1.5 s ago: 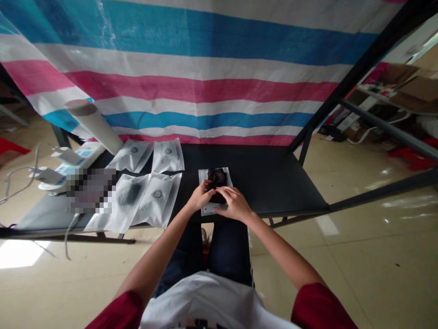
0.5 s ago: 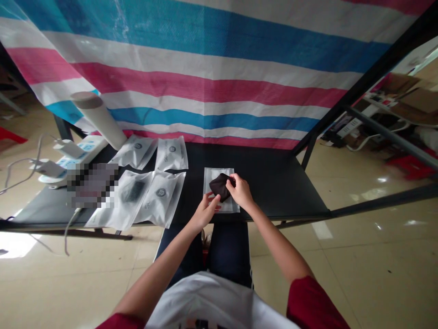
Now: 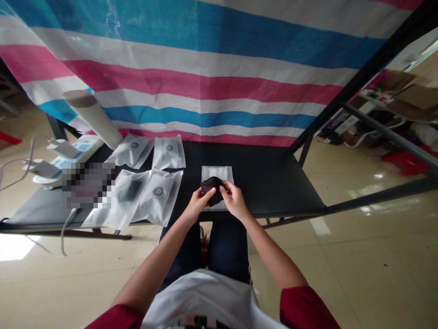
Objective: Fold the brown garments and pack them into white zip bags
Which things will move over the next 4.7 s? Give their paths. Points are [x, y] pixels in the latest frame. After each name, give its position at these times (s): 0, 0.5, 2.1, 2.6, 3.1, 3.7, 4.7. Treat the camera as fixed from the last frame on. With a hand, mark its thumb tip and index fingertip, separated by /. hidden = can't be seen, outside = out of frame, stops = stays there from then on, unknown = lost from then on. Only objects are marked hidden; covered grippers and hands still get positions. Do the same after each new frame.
brown garment: [213, 190] [224, 192] [222, 191] [224, 191] [222, 188] hidden hidden
white zip bag: [217, 186] [217, 186] [207, 188] [210, 186] [208, 187] [212, 190] [208, 188]
left hand: [215, 188]/[215, 188] [229, 195]/[223, 194] [211, 186]/[211, 192] [220, 187]/[219, 194] [219, 186]/[217, 193] [225, 191]/[224, 191] [222, 207]/[223, 203]
right hand: [219, 187]/[217, 185] [228, 194]/[224, 192] [224, 187]/[219, 190] [218, 187]/[221, 186] [218, 184]/[219, 183] [217, 187]/[218, 191] [221, 202]/[225, 199]

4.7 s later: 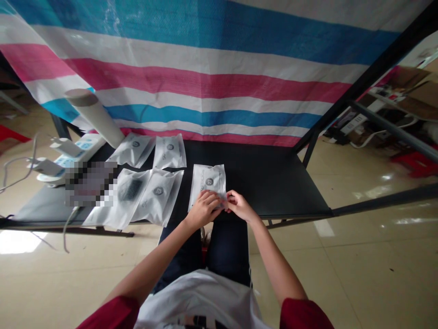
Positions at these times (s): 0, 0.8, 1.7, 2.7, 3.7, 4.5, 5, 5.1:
white zip bag: [208, 188] [207, 198] [197, 199] [195, 205] [246, 188] [292, 159] stops
white zip bag: [159, 196] [159, 196] [159, 196] [159, 196] [159, 196] [159, 195] [200, 203] [203, 203]
left hand: [222, 208]/[224, 203] [224, 218]/[228, 219] [207, 224]/[211, 224] [193, 231]/[197, 221] [232, 234]/[238, 226] [163, 202]/[163, 187] [211, 202]/[213, 191] [214, 191]/[215, 182]
right hand: [222, 202]/[226, 199] [218, 175]/[224, 173] [218, 171]/[220, 172] unknown

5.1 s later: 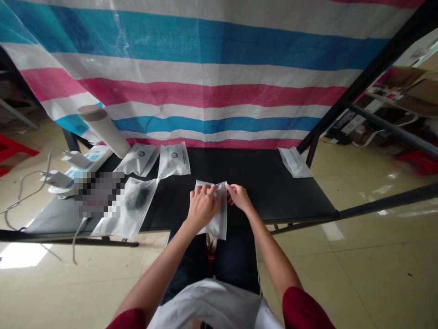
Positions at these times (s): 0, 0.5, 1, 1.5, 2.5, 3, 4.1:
white zip bag: [209, 209] [209, 206] [210, 200] [210, 199] [210, 208] [210, 208] hidden
left hand: [219, 197]/[220, 188] [222, 180]/[223, 183] [224, 176]/[225, 178] [212, 193]/[209, 179] [204, 194]/[200, 181] [195, 201]/[195, 187] [212, 197]/[211, 198]
right hand: [227, 185]/[226, 191] [224, 186]/[224, 194] [223, 221]/[223, 233] [225, 197]/[221, 198] [235, 186]/[235, 194] [237, 195]/[236, 186] [234, 200]/[232, 198]

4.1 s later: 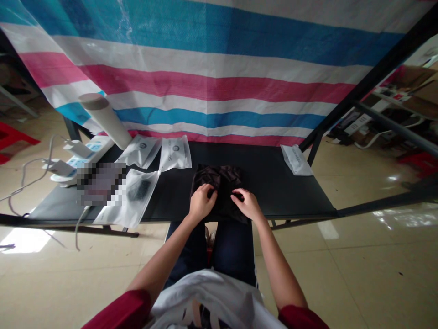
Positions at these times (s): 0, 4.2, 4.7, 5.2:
brown garment: [220, 191] [202, 191] stops
left hand: [213, 192]/[211, 192] [181, 207]/[182, 197] [178, 205]/[180, 195] [176, 208]/[177, 199]

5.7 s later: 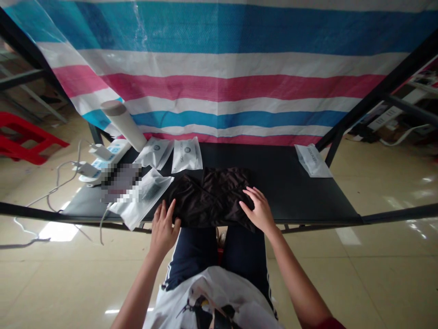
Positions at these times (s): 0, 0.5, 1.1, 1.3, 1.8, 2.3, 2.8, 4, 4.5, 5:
brown garment: [211, 197] [211, 197] [226, 193] [227, 194] [224, 200] [225, 193] [227, 191] [226, 197] [233, 188] [230, 200]
left hand: [178, 218]/[175, 200] [175, 213]/[171, 200] [235, 204]/[235, 185] [224, 201]/[225, 187] [202, 236]/[214, 212] [202, 206]/[200, 211] [206, 190]/[201, 185] [207, 198]/[204, 194] [214, 193]/[210, 185] [233, 233]/[233, 217]
right hand: [243, 202]/[243, 192] [244, 200]/[247, 188] [240, 205]/[239, 193] [240, 204]/[239, 193] [245, 238]/[240, 208] [251, 209]/[246, 207] [246, 197]/[254, 182] [249, 196]/[251, 189] [255, 180]/[256, 175] [225, 177]/[223, 172]

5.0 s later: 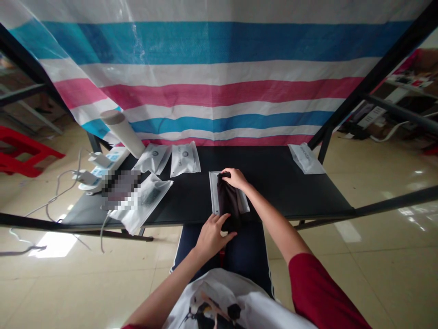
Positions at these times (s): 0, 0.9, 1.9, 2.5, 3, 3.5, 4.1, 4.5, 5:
brown garment: [229, 200] [228, 190] [224, 181] [238, 189] [249, 186] [241, 194] [239, 194] hidden hidden
left hand: [233, 231]/[232, 216] [227, 195]/[222, 186] [220, 191]/[215, 179] [227, 189]/[222, 183] [241, 203]/[230, 200] [228, 196]/[229, 199] [236, 198]/[237, 201] [240, 201]/[238, 202] [234, 214]/[236, 216]
right hand: [223, 178]/[221, 174] [239, 180]/[237, 173] [225, 176]/[227, 172] [238, 192]/[236, 185] [257, 180]/[249, 181] [245, 187]/[237, 190] [236, 183]/[233, 188] [233, 187]/[232, 192] [235, 214]/[242, 213]

